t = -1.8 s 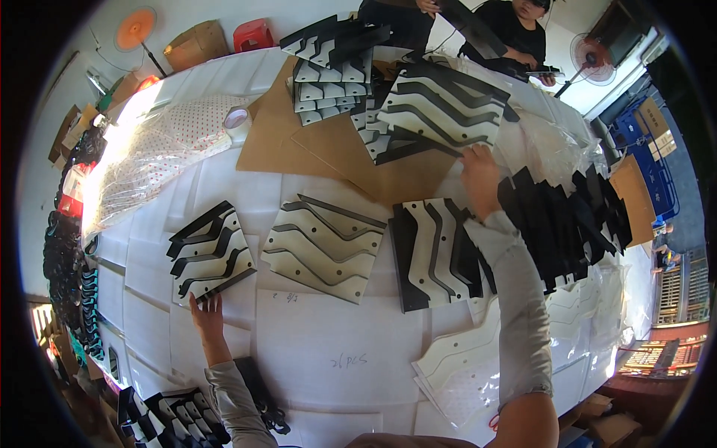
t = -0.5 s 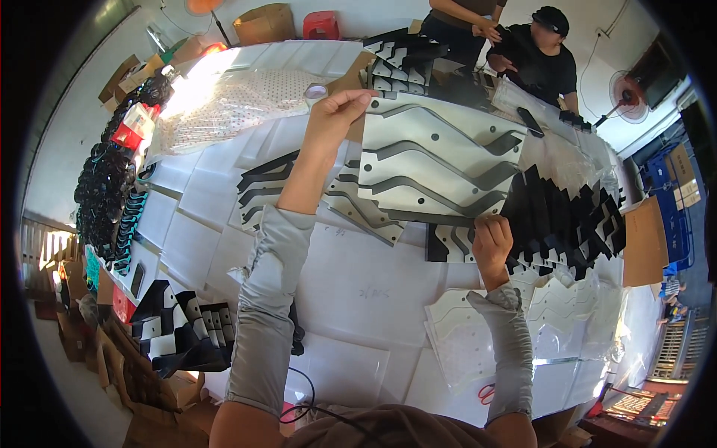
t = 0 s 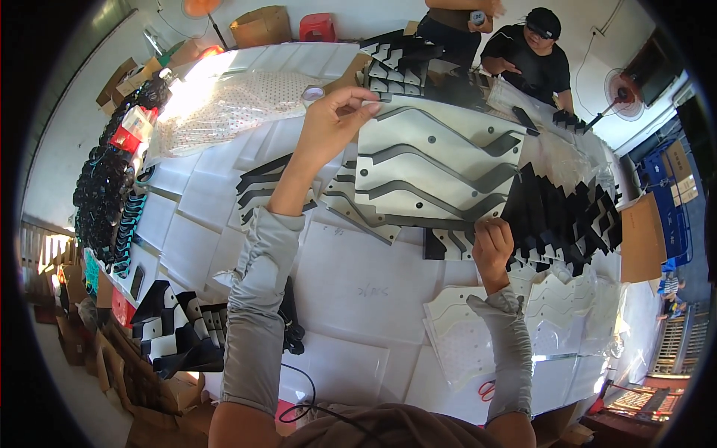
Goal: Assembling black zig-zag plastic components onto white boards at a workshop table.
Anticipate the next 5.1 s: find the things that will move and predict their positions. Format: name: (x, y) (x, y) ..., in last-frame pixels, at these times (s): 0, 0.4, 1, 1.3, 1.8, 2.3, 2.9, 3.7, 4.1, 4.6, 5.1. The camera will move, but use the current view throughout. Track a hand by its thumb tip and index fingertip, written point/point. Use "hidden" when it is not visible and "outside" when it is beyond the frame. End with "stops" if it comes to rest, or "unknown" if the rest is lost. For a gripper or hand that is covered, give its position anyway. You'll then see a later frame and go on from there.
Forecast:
white board with black zig-zag strips: (437, 160) (432, 168) (428, 180) (431, 202) (437, 223) (435, 232) (438, 240) (428, 256) (438, 250) (468, 252) (465, 252)
left hand: (373, 107)/(375, 101) (376, 108)/(378, 105) (380, 116)/(386, 111) (385, 136)/(393, 132) (408, 161)/(413, 157) (415, 172)/(419, 168) (419, 182)/(421, 176) (399, 199)/(404, 198) (419, 188)/(417, 189) (447, 179)/(447, 172) (447, 185)/(448, 175)
right hand: (479, 231)/(478, 223) (476, 238)/(476, 229) (472, 253)/(473, 243) (470, 275)/(469, 265) (465, 293)/(464, 287) (458, 302)/(458, 298) (460, 307)/(461, 305) (454, 320)/(459, 320) (458, 322)/(465, 323) (490, 327)/(491, 327) (489, 326)/(489, 324)

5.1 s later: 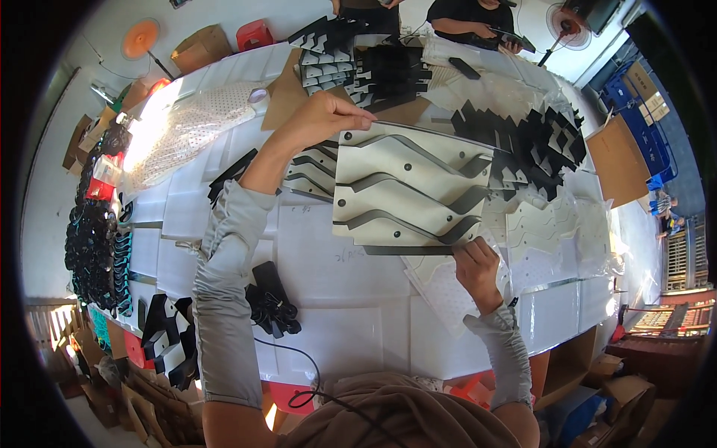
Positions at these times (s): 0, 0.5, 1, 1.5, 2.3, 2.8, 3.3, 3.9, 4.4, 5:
white board with black zig-zag strips: (411, 187) (410, 187) (407, 189) (395, 211) (321, 168) (309, 175) stops
white board with black zig-zag strips: hidden hidden hidden hidden (385, 43) (385, 43) (379, 49) (365, 71) (343, 84) (299, 113)
left hand: (368, 128)/(370, 121) (363, 130)/(369, 122) (360, 129)/(368, 122) (344, 163)/(343, 160) (278, 185)/(268, 178) (294, 217)/(276, 208) (293, 218)/(281, 208) (297, 216)/(285, 205) (291, 215)/(278, 205) (290, 109)/(298, 100)
right hand: (460, 255)/(458, 252) (460, 254)/(457, 250) (460, 254)/(455, 248) (449, 269)/(448, 266) (333, 201)/(337, 199) (422, 67)/(424, 56) (419, 74)/(414, 64) (428, 135)/(424, 129) (417, 143)/(411, 136) (402, 167)/(393, 162)

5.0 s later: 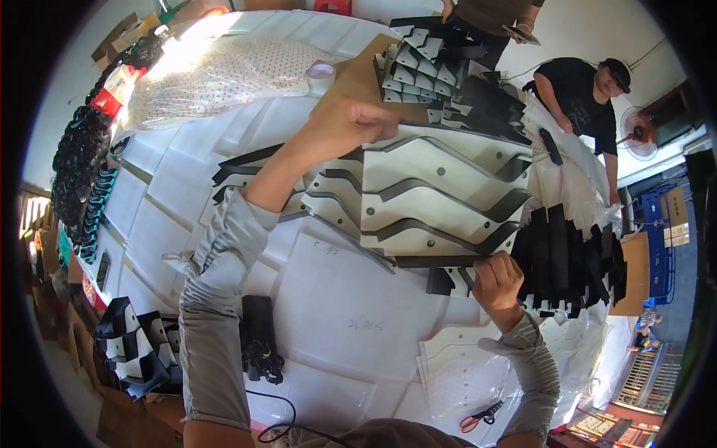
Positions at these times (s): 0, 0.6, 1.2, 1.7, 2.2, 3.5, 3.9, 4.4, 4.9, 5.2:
white board with black zig-zag strips: (444, 196) (458, 215) (470, 228) (465, 245) (464, 271) (379, 195) (372, 198) (372, 198) (372, 198) hidden
white board with black zig-zag strips: (435, 39) (435, 39) (435, 39) (435, 39) (435, 39) (435, 39) (435, 39) (433, 34) (465, 95) (452, 213)
left hand: (381, 129)/(397, 120) (409, 143)/(415, 136) (417, 146)/(426, 137) (415, 161)/(420, 157) (428, 180)/(420, 173) (271, 158)/(263, 141) (296, 268)/(290, 255) (300, 276)/(302, 272) (298, 266)/(293, 253) (346, 198)/(364, 167)
right hand: (481, 271)/(478, 266) (488, 287)/(484, 285) (490, 298)/(486, 295) (485, 320)/(485, 309) (484, 339)/(486, 333) (390, 259)/(389, 255) (416, 199)/(414, 195) (443, 64)/(443, 53) (507, 192)/(509, 183) (519, 324)/(521, 318)

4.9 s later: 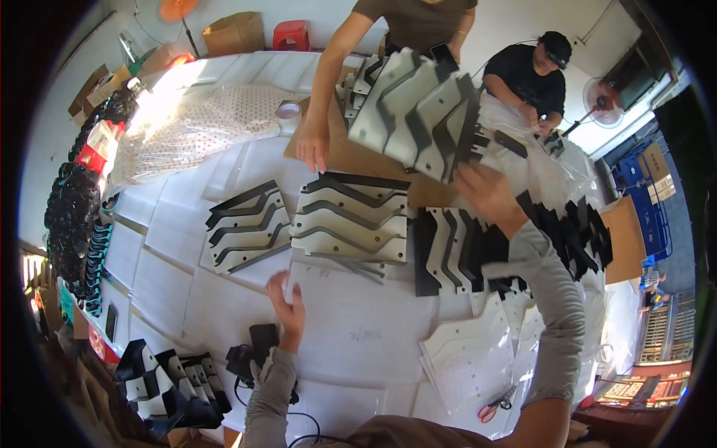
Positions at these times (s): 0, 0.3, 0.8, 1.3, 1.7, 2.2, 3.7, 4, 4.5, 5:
white board with black zig-zag strips: (412, 114) (428, 261) (424, 362) (406, 336) (324, 284) (393, 236) (592, 141) (583, 137) (579, 141) hidden
left hand: (296, 289)/(289, 278) (321, 217)/(334, 193) (280, 312)/(294, 252) (271, 310)/(284, 256) (259, 298)/(281, 281) (313, 227)/(319, 200) (381, 153)/(382, 151) (371, 152)/(372, 151) (352, 149)/(356, 148) (350, 91)/(338, 91)
right hand: (465, 189)/(464, 181) (496, 300)/(495, 293) (474, 367)/(483, 361) (463, 380)/(472, 377) (408, 314)/(410, 287) (448, 237)/(443, 223) (618, 161)/(615, 167) (611, 160)/(607, 167) (605, 164)/(602, 172) (597, 159)/(609, 153)

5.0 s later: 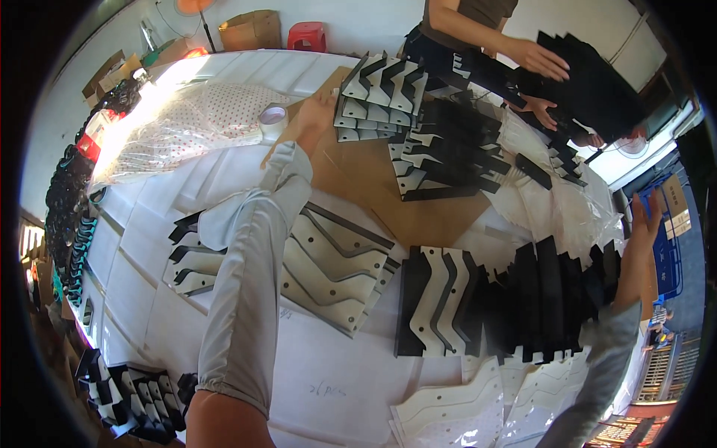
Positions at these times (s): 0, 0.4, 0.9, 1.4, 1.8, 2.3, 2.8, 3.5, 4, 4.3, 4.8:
white board with black zig-zag strips: (384, 81) (383, 79) (447, 251) (483, 439) outside outside (473, 420) outside outside outside outside
left hand: (334, 95)/(322, 94) (342, 77)/(332, 85) (284, 215)/(287, 202) (279, 367)/(271, 326) (278, 390)/(248, 331) (270, 384)/(268, 311) (276, 344)/(279, 302) (263, 394)/(261, 358) outside/(500, 441) (470, 404)/(475, 384) (433, 392)/(447, 374)
right hand: (638, 199)/(650, 192) (570, 273)/(594, 241) (542, 278)/(502, 246) outside/(503, 418) outside/(510, 419) (470, 437)/(496, 400) outside/(506, 407) outside/(498, 424) (443, 447)/(460, 396) (442, 443)/(457, 390) (439, 440)/(448, 391)

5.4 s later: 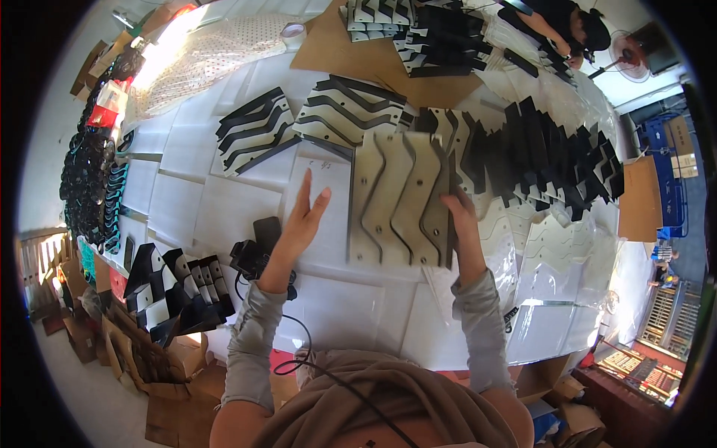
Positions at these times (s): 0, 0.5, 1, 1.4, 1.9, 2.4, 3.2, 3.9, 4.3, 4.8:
white board with black zig-zag strips: (401, 199) (355, 105) (346, 102) (346, 102) (346, 102) (346, 102) hidden hidden hidden hidden
white board with black zig-zag strips: (450, 25) (450, 25) (450, 25) (458, 23) (485, 68) (488, 127) (416, 171) (418, 190) (407, 202) (418, 212)
left hand: (328, 192)/(305, 168) (316, 123)/(308, 103) (308, 183)/(289, 173) (316, 188)/(302, 173) (317, 178)/(305, 164) (277, 201)/(269, 182) (191, 281)/(137, 190) (244, 262)/(164, 211) (221, 178)/(209, 157) (251, 165)/(242, 153)
right hand: (440, 197)/(441, 184) (382, 101)/(393, 99) (454, 38)/(458, 23) (470, 50)/(470, 44) (546, 112)/(535, 94) (552, 218)/(550, 175) (459, 299)/(452, 296) (457, 300)/(449, 297) (454, 296)/(445, 292) (456, 311)/(447, 304)

